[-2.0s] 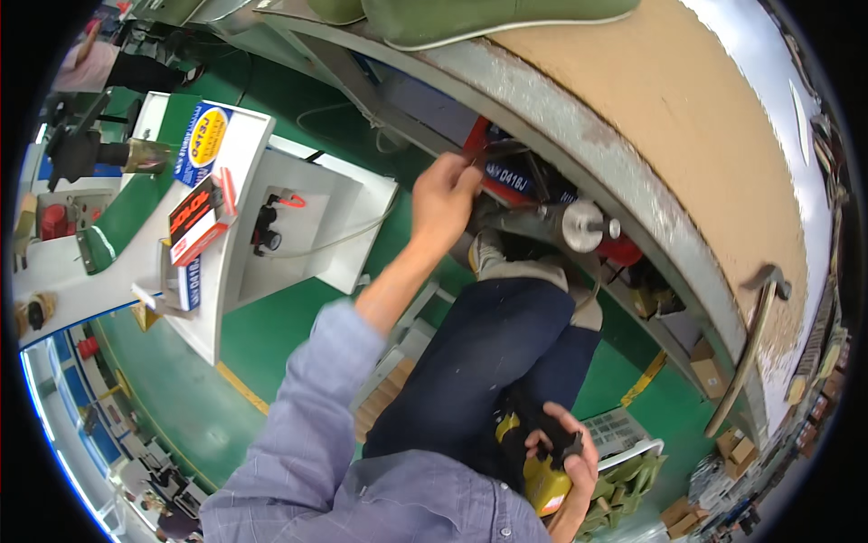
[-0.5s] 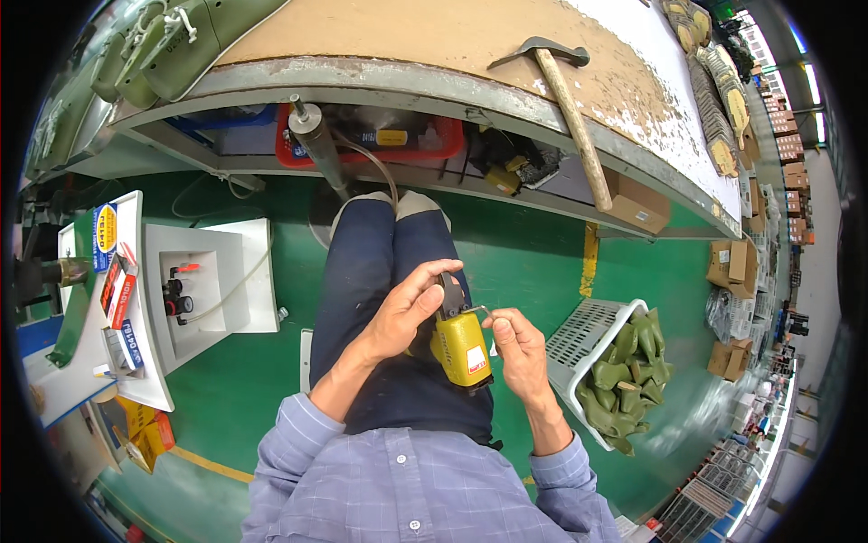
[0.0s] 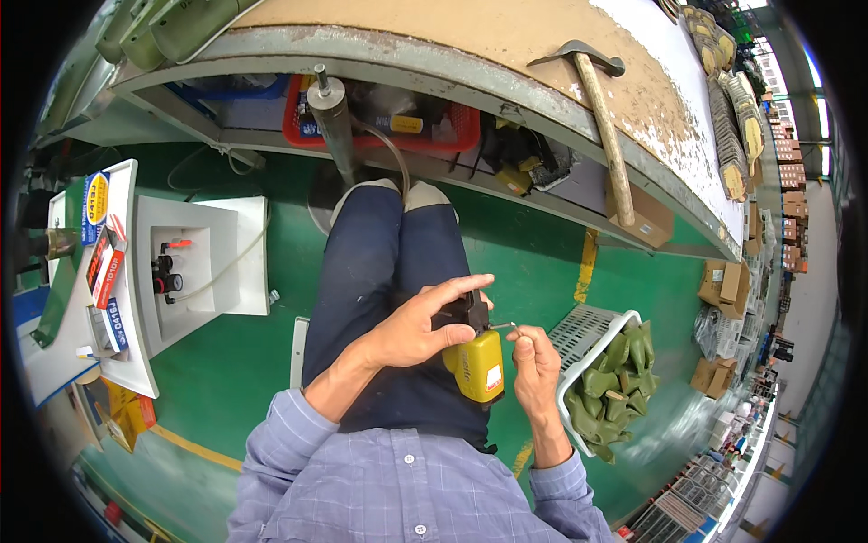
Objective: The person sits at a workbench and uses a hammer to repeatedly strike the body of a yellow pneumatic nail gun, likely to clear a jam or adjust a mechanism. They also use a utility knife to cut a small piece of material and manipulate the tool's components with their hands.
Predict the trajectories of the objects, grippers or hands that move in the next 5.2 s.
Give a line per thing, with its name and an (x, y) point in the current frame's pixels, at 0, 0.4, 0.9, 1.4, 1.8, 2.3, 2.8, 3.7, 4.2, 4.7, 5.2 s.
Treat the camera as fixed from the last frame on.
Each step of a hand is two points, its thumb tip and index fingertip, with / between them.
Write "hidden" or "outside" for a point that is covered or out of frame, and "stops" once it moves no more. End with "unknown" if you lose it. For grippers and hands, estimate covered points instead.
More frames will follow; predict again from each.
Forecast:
yellow pneumatic nail gun: (472, 350) (481, 362) (482, 360) (491, 323) (488, 323) (489, 324) (493, 330) (477, 326) (481, 347) stops
small metal hex key: (503, 326) (513, 361) (536, 357) (532, 341) (523, 332) (513, 330) (520, 329) (507, 337) (507, 343) (503, 349) (507, 351)
left hand: (477, 337)/(489, 280) (490, 369)/(506, 309) (480, 376)/(502, 325) (503, 347)/(502, 308) (495, 342)/(492, 308) (497, 344)/(494, 309) (499, 350)/(498, 315) (487, 346)/(488, 313) (487, 367)/(494, 337) (486, 370)/(494, 341) (488, 370)/(500, 340)
right hand: (518, 339)/(508, 335) (524, 365)/(514, 358) (536, 364)/(531, 356) (545, 344)/(533, 341) (533, 330)/(526, 338) (526, 325)/(514, 341) (523, 329)/(514, 351) (516, 330)/(518, 318) (520, 339)/(506, 351) (517, 347)/(503, 365) (520, 345)/(506, 365)

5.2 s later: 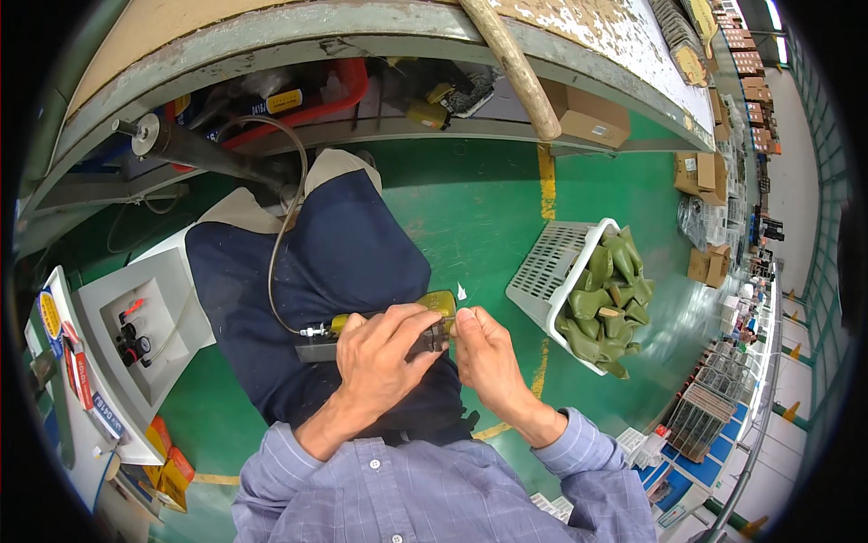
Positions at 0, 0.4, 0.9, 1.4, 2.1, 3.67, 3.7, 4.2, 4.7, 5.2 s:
left hand: (434, 347)/(434, 315) (436, 350)/(432, 320) (430, 353)/(435, 320) (433, 353)/(428, 322) (430, 339)/(426, 307) (429, 350)/(433, 323) (429, 351)/(433, 325) (413, 370)/(426, 341) (417, 375)/(435, 344) (419, 375)/(426, 355)
right hand: (464, 310)/(454, 336) (463, 314)/(457, 341) (462, 319)/(455, 341) (454, 320)/(462, 325) (459, 307)/(452, 325) (458, 316)/(461, 352) (457, 317)/(461, 354) (458, 333)/(455, 370) (460, 335)/(459, 368) (461, 337)/(462, 371)

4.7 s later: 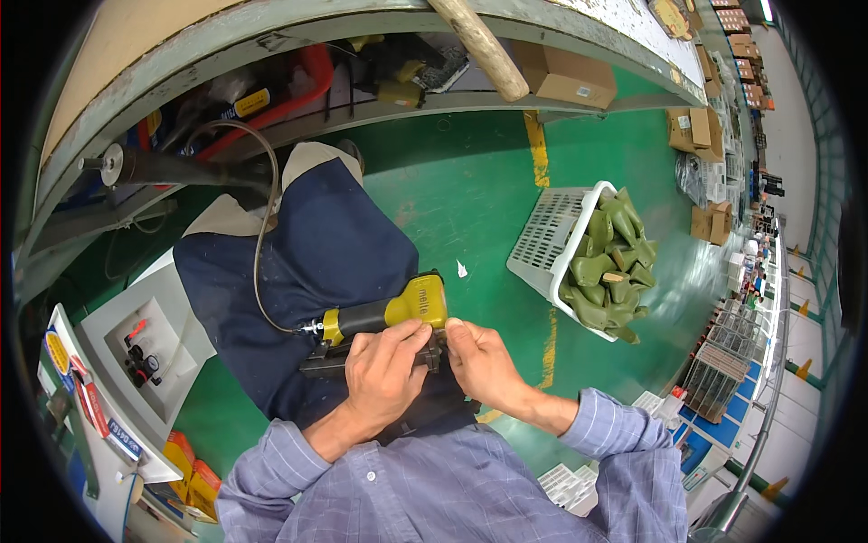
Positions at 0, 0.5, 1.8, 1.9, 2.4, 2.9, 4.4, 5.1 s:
yellow pneumatic nail gun: (396, 315) (394, 316) (389, 294) (390, 293) (392, 294) (407, 319) (396, 326) (413, 305)
small metal hex key: hidden hidden (403, 277) (403, 277) (408, 281) (432, 306) (429, 314) (458, 293)
left hand: (413, 363)/(426, 330) (416, 362)/(417, 342) (383, 308)/(385, 272) (383, 307)/(385, 272) (387, 309)/(387, 272) (415, 338)/(410, 310) (419, 341)/(408, 312) (437, 310)/(426, 286)
right hand: (451, 318)/(455, 352) (453, 319)/(458, 355) (424, 285)/(415, 274) (422, 288)/(416, 276) (425, 284)/(417, 274) (445, 302)/(444, 314) (447, 296)/(444, 296) (450, 310)/(439, 283)

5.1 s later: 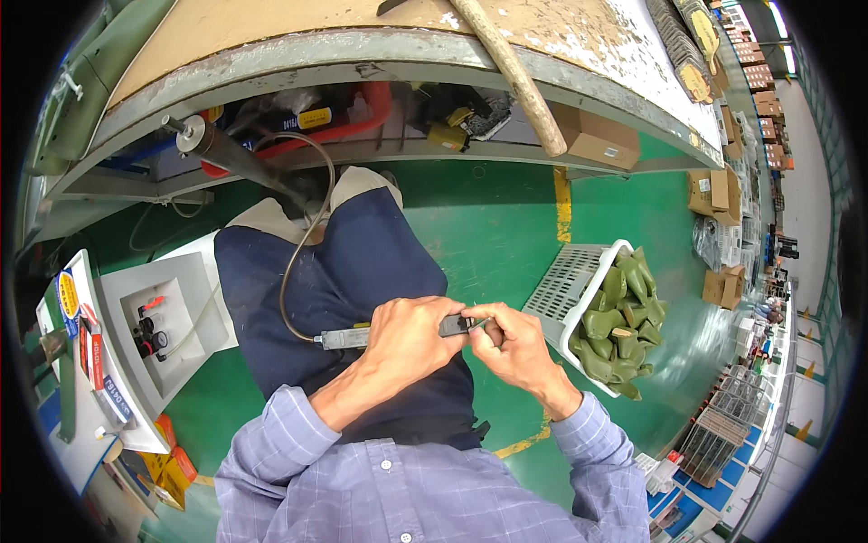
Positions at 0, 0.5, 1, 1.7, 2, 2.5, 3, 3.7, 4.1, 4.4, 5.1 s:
yellow pneumatic nail gun: (441, 326) (427, 323) (437, 298) (345, 226) (362, 240) (350, 257) (335, 251) (348, 296) stops
small metal hex key: (480, 323) (482, 324) (521, 204) (562, 15) stops
black metal pincers: hidden hidden hidden hidden hidden hidden hidden hidden (401, 146) (446, 182) (256, 275)
left hand: (461, 333)/(454, 311) (457, 330)/(453, 306) (432, 319)/(421, 296) (368, 270)/(356, 235) (378, 281)/(355, 240) (358, 303)/(337, 266) (351, 303)/(320, 266) (370, 330)/(335, 295) (352, 334)/(320, 301) (284, 293)/(268, 254) (276, 262)/(280, 246)
right hand: (473, 335)/(468, 309) (479, 321)/(475, 304) (511, 285)/(504, 269) (443, 227)/(438, 218) (372, 261)/(345, 279) (362, 268)/(334, 287) (338, 271)/(324, 279) (387, 145)/(398, 143) (415, 167)/(419, 167) (482, 260)/(482, 259) (353, 276)/(344, 261)

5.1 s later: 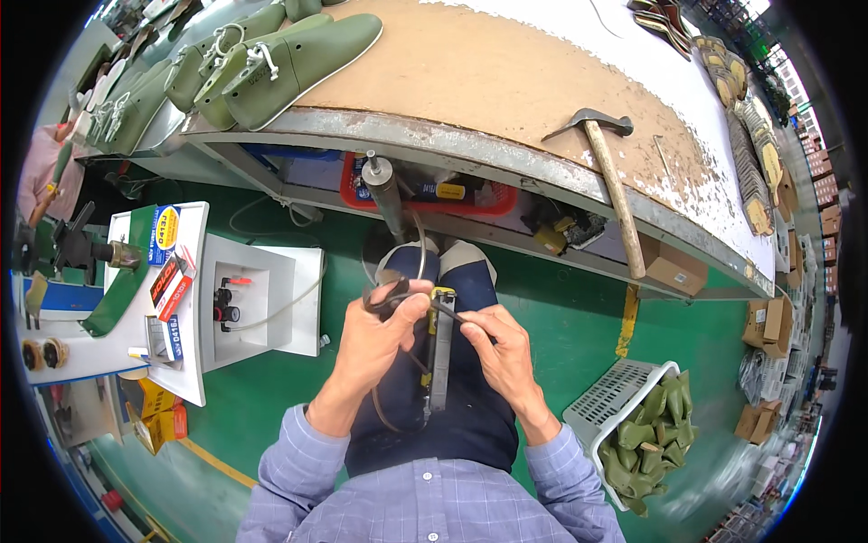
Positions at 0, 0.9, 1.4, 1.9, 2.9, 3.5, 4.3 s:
black metal pincers: (393, 300) (436, 297) (399, 246) (407, 241) (374, 242) (366, 253) (354, 267)
left hand: (425, 296)/(424, 286) (452, 308)/(450, 307) (419, 249)/(420, 249) (430, 247)/(428, 242) (397, 234)/(400, 241) (388, 244)/(393, 252) (376, 259)/(381, 264)
right hand: (467, 328)/(464, 315) (462, 349)/(453, 336) (570, 320)/(574, 300) (591, 321)/(594, 302) (456, 316)/(456, 300) (436, 333)/(450, 312) (435, 338)/(447, 316)

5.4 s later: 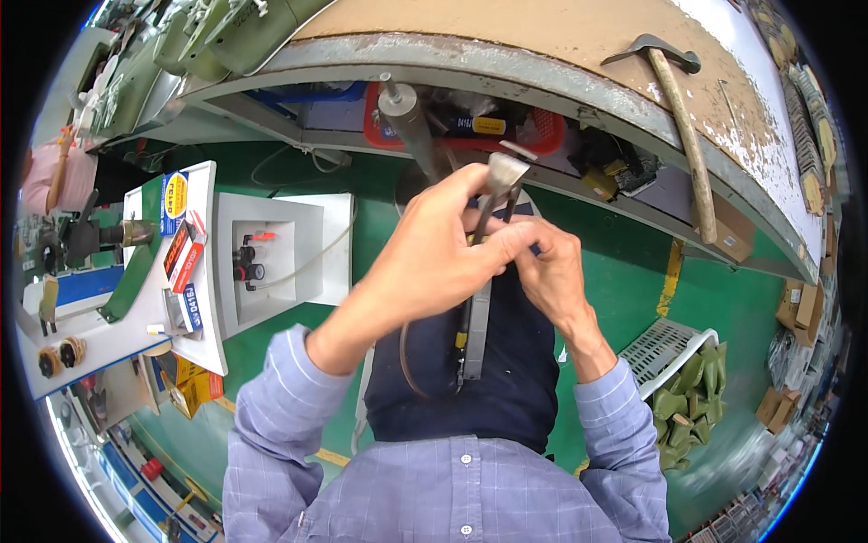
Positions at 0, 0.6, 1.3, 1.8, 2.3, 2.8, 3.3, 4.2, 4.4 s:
black metal pincers: (499, 193) (562, 201) (548, 210) (550, 212) (550, 218) (530, 212) (526, 208) (533, 220) (520, 225)
wooden-handled hammer: (686, 133) (686, 133) (686, 133) (686, 133) (686, 133) (686, 133) (697, 109) (685, 260) (793, 258)
left hand: (526, 232)/(517, 179) (527, 219)/(537, 194) (520, 226)/(528, 200) (521, 228)/(531, 198) (520, 232)/(534, 204) (511, 227)/(518, 197) (511, 229)/(514, 202) (514, 233)/(523, 207) (501, 231)/(517, 213)
right hand: (505, 237)/(502, 224) (512, 238)/(511, 223) (506, 240)/(506, 226) (506, 240)/(507, 227) (505, 242)/(503, 229) (590, 221)/(597, 201) (710, 175)/(723, 128) (708, 375)/(749, 328) (736, 377)/(780, 319)

